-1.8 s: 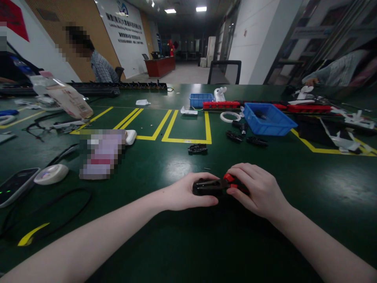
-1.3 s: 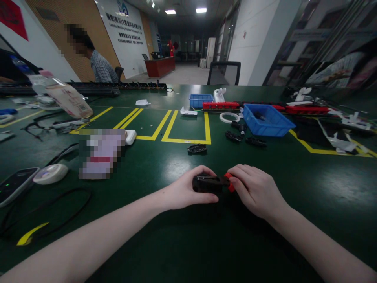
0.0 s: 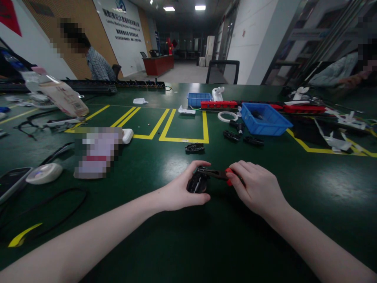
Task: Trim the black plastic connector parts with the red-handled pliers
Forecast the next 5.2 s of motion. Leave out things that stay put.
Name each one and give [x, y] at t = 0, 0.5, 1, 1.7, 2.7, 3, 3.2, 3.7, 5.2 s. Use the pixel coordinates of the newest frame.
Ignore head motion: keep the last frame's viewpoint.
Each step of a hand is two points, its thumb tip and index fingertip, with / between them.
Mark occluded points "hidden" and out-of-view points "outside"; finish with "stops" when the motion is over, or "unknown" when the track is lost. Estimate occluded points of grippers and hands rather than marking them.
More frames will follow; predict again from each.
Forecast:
left hand: [211, 200]/[211, 165] [208, 198]/[210, 169] [208, 198]/[210, 169] [205, 198]/[211, 169] [204, 200]/[209, 170] [206, 203]/[209, 170] [206, 202]/[209, 169] [206, 198]/[207, 168] [201, 173]/[212, 167]
right hand: [226, 173]/[229, 175] [227, 171]/[228, 176] [229, 170]/[229, 177] [219, 184]/[229, 175] [229, 179]/[229, 177] [227, 183]/[228, 183] [226, 182]/[228, 181] [228, 181]/[229, 179] [234, 178]/[233, 175]

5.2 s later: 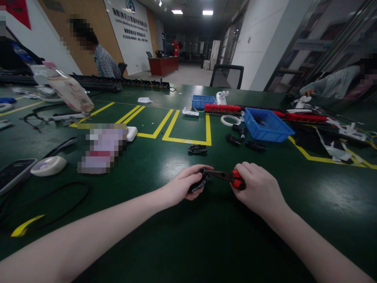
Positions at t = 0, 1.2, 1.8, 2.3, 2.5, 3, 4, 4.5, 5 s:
left hand: [204, 174]/[214, 169] [205, 175]/[216, 170] [215, 203]/[213, 159] [211, 202]/[215, 172] [211, 203]/[215, 174] stops
right hand: [235, 181]/[235, 178] [238, 180]/[237, 176] [234, 185]/[236, 184] [234, 185]/[237, 186] [236, 185]/[238, 185] [233, 190]/[236, 191] [237, 186]/[239, 185] [237, 189]/[238, 188] [234, 190]/[237, 190]

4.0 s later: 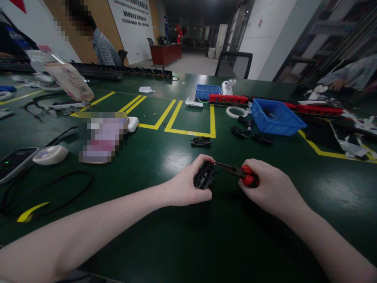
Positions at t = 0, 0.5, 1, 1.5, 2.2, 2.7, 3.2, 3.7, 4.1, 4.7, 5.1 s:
red-handled pliers: [242, 174] [239, 177] [237, 177] [239, 174] [239, 169] [234, 168] [238, 172] [244, 168] [243, 173] [240, 179] [240, 180]
black plastic connector part: [204, 176] [206, 180] [205, 179] [205, 178] [201, 168] [197, 170] [197, 171] [196, 168] [201, 171] [199, 177] [200, 178]
left hand: [213, 195]/[217, 166] [212, 200]/[220, 170] [212, 198]/[219, 167] [213, 197]/[218, 167] [215, 183]/[213, 155] [203, 180]/[211, 154] [197, 179]/[213, 164] [206, 174]/[211, 163] [210, 181]/[215, 167] [211, 184]/[215, 176] [211, 184]/[214, 178]
right hand: [242, 180]/[244, 179] [241, 183]/[243, 182] [239, 184]/[242, 184] [243, 177]/[244, 175] [231, 175]/[237, 167] [229, 176]/[232, 157] [247, 184]/[247, 158] [253, 179]/[256, 155] [252, 186]/[250, 165] [250, 194]/[245, 169] [250, 194]/[244, 172]

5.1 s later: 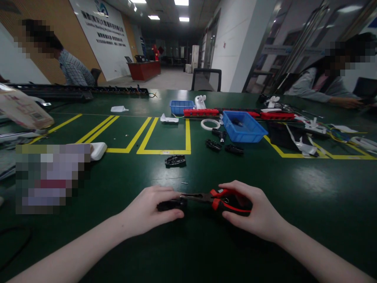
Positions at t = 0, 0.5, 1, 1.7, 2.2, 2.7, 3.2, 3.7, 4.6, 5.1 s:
red-handled pliers: [214, 199] [213, 200] [213, 200] [214, 200] [213, 202] [212, 203] [214, 203] [212, 203] [214, 207] [213, 203]
left hand: [183, 211]/[188, 201] [185, 215]/[189, 197] [184, 215]/[188, 197] [184, 217]/[188, 198] [185, 218]/[188, 196] [184, 215]/[189, 198] [184, 214]/[185, 202] [184, 213]/[182, 201] [181, 225]/[187, 203] [183, 217]/[187, 200]
right hand: [224, 213]/[218, 188] [223, 215]/[217, 191] [224, 212]/[218, 190] [224, 211]/[218, 190] [223, 213]/[217, 192] [223, 221]/[219, 197] [222, 220]/[220, 195] [220, 220]/[220, 196] [225, 220]/[221, 195] [220, 219]/[218, 200]

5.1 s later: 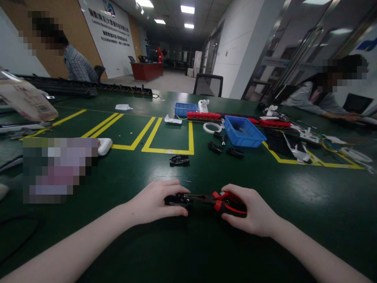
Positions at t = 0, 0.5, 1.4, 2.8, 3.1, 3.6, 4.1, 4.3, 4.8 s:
red-handled pliers: [216, 201] [216, 199] [217, 197] [212, 178] [209, 178] [208, 181] stops
black plastic connector part: [177, 200] [177, 198] [178, 197] [182, 187] stops
left hand: [189, 212]/[191, 198] [188, 209]/[192, 195] [188, 208]/[191, 194] [192, 195]/[185, 187] [193, 197]/[187, 187] [193, 201]/[187, 188] [194, 202]/[188, 187] [194, 201]/[189, 186] [193, 200]/[193, 185]
right hand: [223, 216]/[220, 199] [223, 214]/[219, 198] [223, 212]/[220, 193] [212, 178]/[211, 174] [212, 177]/[209, 176] [210, 179]/[210, 180] stops

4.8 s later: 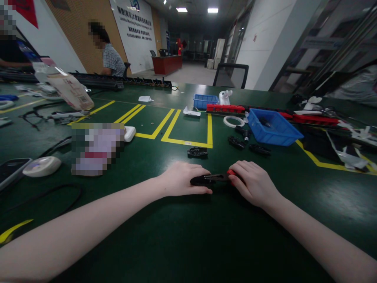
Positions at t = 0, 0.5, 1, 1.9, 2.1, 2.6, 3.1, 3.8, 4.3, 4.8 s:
left hand: [211, 193]/[211, 179] [212, 194]/[210, 182] [212, 194]/[207, 183] [211, 186]/[213, 170] [211, 192]/[217, 163] [209, 211]/[212, 176] [207, 207]/[213, 175] [208, 216]/[212, 178] [209, 210]/[213, 176] [209, 211]/[212, 176]

